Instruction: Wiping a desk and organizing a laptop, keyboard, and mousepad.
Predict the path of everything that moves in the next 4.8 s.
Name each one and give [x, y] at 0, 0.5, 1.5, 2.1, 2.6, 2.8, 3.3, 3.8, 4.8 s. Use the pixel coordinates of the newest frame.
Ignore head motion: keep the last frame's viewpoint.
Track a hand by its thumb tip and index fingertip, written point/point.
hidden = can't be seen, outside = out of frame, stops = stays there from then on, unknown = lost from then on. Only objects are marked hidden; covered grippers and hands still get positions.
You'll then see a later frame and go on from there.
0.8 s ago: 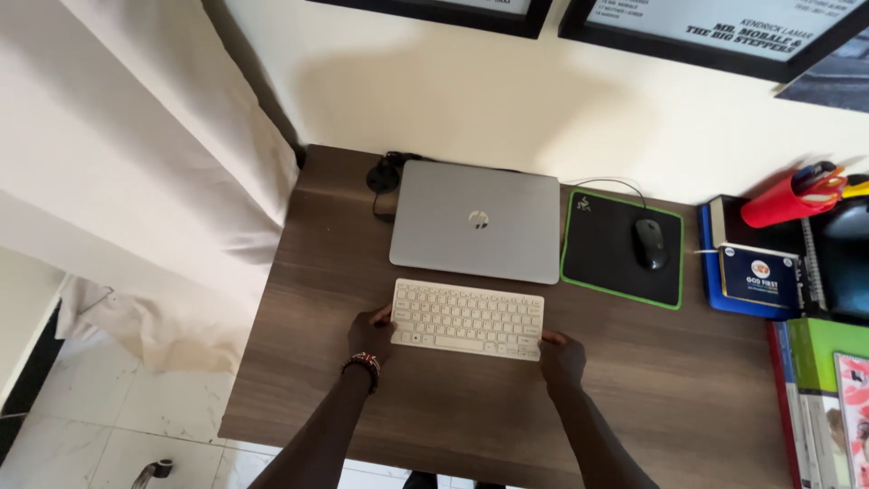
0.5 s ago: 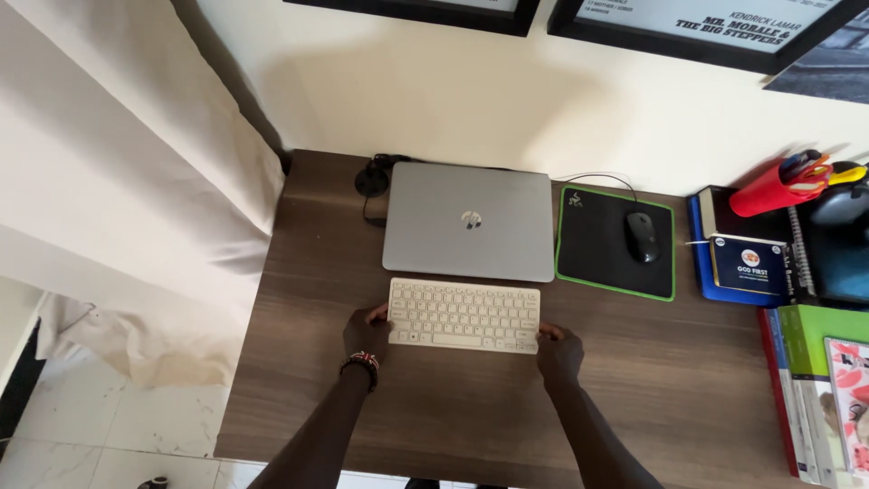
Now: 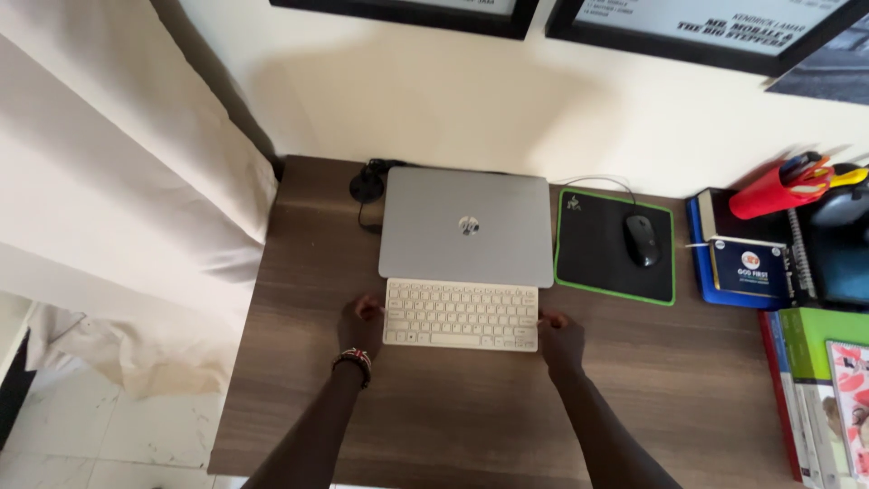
black mousepad with green edge: [615, 246] [615, 246] [615, 246] [632, 229] [626, 224] [630, 222] [634, 221] [636, 231] [636, 231]
crumpled beige cloth: [864, 432] [864, 432] [864, 432] [864, 432] [864, 432] [864, 432] [864, 432] [864, 432] [801, 383]
left hand: [380, 311]/[371, 295] [386, 295]/[385, 284] [400, 290]/[392, 271] [563, 275]/[559, 263] [584, 267]/[583, 234] [584, 264]/[582, 232] [582, 261]/[580, 229] [625, 314]/[627, 282] [827, 416]/[828, 388]
right hand: [541, 323]/[539, 312] [542, 300]/[538, 287] [537, 314]/[531, 303] [638, 286]/[654, 271] [645, 268]/[657, 241] [646, 266]/[658, 238] [649, 268]/[664, 240] [680, 325]/[703, 298] [865, 419]/outside

